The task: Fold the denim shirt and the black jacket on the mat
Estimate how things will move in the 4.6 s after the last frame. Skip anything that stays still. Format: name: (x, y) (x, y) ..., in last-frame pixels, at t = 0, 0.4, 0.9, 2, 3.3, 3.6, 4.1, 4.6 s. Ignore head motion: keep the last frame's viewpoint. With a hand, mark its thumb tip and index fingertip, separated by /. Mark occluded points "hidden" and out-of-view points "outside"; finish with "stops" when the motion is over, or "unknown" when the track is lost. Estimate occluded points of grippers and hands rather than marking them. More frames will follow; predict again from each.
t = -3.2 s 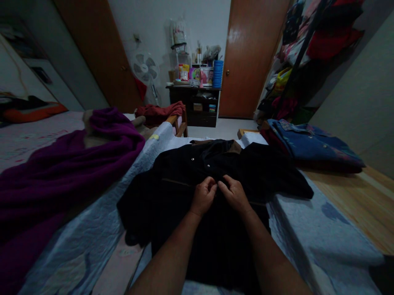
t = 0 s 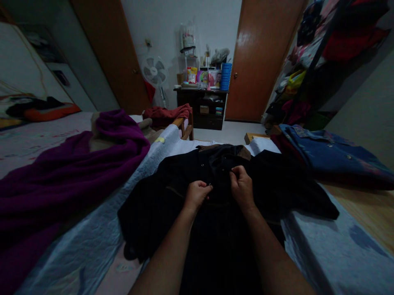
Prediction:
left hand: (214, 186)/(208, 188) (213, 178)/(211, 174) (216, 184)/(217, 184) (213, 189)/(216, 183) (212, 181)/(208, 173) (213, 181)/(208, 173) (211, 187)/(212, 174) (211, 187)/(212, 174)
right hand: (232, 172)/(231, 172) (223, 177)/(226, 175) (222, 180)/(219, 179) (217, 183)/(221, 187) (226, 168)/(222, 159) (221, 168)/(219, 170) (218, 161)/(218, 159) (219, 168)/(228, 170)

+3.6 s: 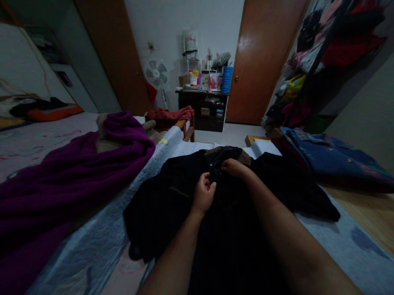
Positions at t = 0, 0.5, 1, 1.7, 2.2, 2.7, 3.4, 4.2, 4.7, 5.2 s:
left hand: (216, 182)/(212, 175) (214, 188)/(215, 175) (214, 188)/(215, 176) (214, 189)/(216, 178) (214, 171)/(214, 168) (219, 174)/(221, 171) (221, 175)/(223, 173) (220, 175)/(223, 173) (217, 176)/(222, 174) (217, 177)/(222, 173)
right hand: (224, 170)/(221, 172) (221, 163)/(221, 161) (222, 170)/(231, 172) (226, 171)/(226, 175) (223, 172)/(223, 173) (225, 172)/(224, 174) (225, 172)/(224, 174) (225, 172)/(223, 175) (219, 171)/(225, 176) (220, 172)/(224, 177)

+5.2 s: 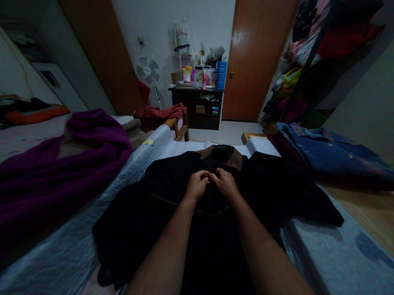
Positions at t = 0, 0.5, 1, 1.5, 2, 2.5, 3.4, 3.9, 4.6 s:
left hand: (207, 180)/(213, 175) (207, 179)/(212, 173) (204, 171)/(209, 170) (203, 171)/(209, 168) (215, 179)/(215, 169) (217, 185)/(216, 172) (222, 188)/(219, 177) (225, 189)/(222, 178) (223, 189)/(223, 177)
right hand: (211, 174)/(215, 179) (213, 173)/(215, 179) (216, 169)/(215, 173) (219, 166)/(222, 155) (225, 158)/(234, 148) (213, 160)/(215, 158) (223, 158)/(221, 158) (235, 157)/(233, 157) (231, 160)/(228, 158)

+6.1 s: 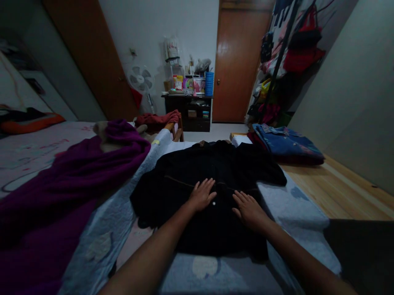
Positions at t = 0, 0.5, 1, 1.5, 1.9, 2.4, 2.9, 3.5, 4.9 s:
left hand: (214, 193)/(215, 182) (218, 270)/(214, 219) (199, 246)/(212, 214) (161, 231)/(167, 218) (157, 215)/(160, 211) (151, 226)/(161, 214) (153, 208)/(156, 199) (186, 228)/(184, 198) (145, 206)/(155, 197)
right hand: (232, 209)/(231, 196) (256, 254)/(239, 223) (268, 226)/(253, 216) (279, 248)/(269, 228) (270, 218)/(270, 203) (255, 217)/(258, 196) (283, 209)/(284, 195) (240, 229)/(247, 197) (289, 207)/(278, 196)

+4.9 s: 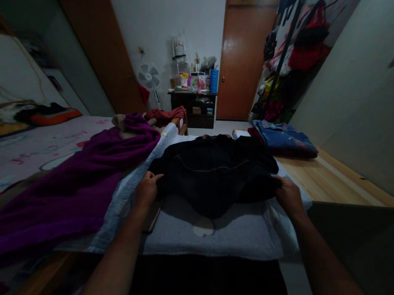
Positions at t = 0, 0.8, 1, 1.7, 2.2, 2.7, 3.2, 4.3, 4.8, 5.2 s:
left hand: (156, 183)/(164, 176) (189, 202)/(193, 203) (189, 191)/(195, 185) (210, 209)/(212, 209) (220, 209)/(219, 210) (205, 222)/(212, 216) (173, 201)/(180, 192) (167, 191)/(173, 179) (159, 181)/(160, 168) (163, 181)/(167, 172)
right hand: (275, 187)/(268, 179) (225, 225)/(220, 206) (216, 213)/(213, 196) (221, 181)/(219, 182) (217, 180)/(214, 184) (215, 209)/(209, 202) (211, 191)/(212, 196) (216, 175)/(216, 169) (233, 210)/(234, 203) (238, 207)/(236, 202)

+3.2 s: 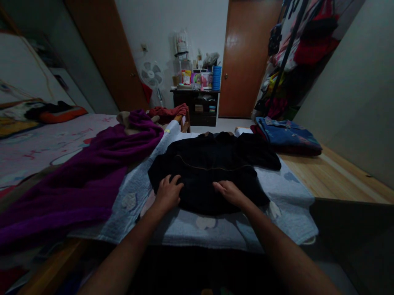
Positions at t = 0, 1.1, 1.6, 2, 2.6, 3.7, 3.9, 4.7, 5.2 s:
left hand: (176, 195)/(183, 187) (170, 185)/(176, 174) (162, 176)/(163, 164) (166, 176)/(170, 167) (206, 188)/(206, 178) (191, 153)/(179, 141) (191, 154)/(178, 143) (204, 146)/(196, 141) (205, 149)/(196, 147)
right hand: (213, 186)/(214, 191) (218, 171)/(218, 165) (235, 205)/(236, 198) (240, 201)/(237, 197) (209, 165)/(212, 156) (214, 156)/(217, 153) (214, 156)/(217, 153) (218, 156)/(218, 152) (230, 147)/(235, 139)

